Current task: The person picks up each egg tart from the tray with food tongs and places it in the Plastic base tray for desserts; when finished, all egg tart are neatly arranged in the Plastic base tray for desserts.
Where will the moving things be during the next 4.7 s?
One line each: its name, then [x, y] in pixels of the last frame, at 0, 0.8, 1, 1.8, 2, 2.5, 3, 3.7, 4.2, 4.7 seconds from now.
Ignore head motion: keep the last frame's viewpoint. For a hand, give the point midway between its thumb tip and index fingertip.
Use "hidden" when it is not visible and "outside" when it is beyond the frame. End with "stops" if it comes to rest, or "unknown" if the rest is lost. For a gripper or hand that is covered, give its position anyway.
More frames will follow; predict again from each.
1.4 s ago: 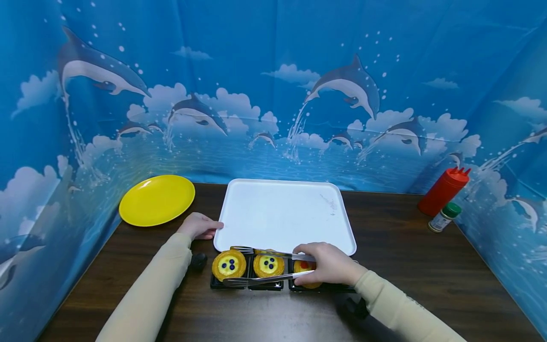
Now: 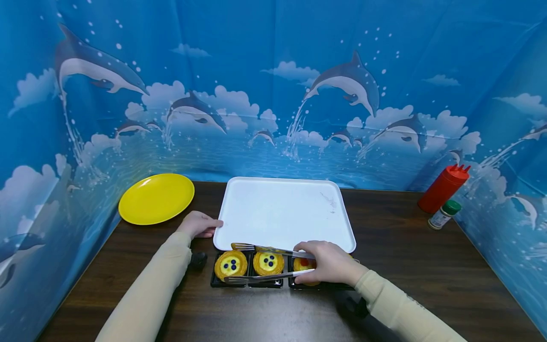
metal food tongs: [274, 264] [292, 254] [301, 251] [330, 232] [336, 227] [350, 218] [364, 211] [377, 208] stops
right hand: [287, 266] [303, 261] [311, 260] [342, 247] [347, 242] [358, 234] [371, 228] [381, 226] stops

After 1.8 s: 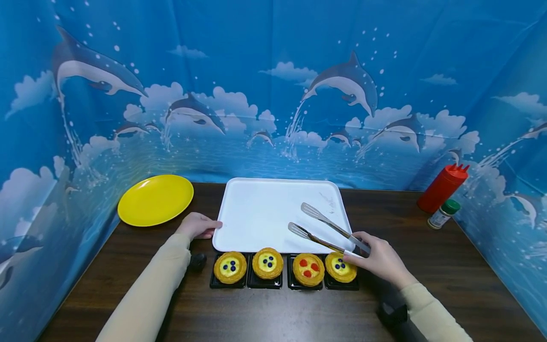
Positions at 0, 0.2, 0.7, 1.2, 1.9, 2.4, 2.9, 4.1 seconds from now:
metal food tongs: [329, 233] [335, 228] [349, 218] [363, 211] [376, 208] stops
right hand: [341, 247] [346, 243] [358, 234] [370, 228] [380, 226] stops

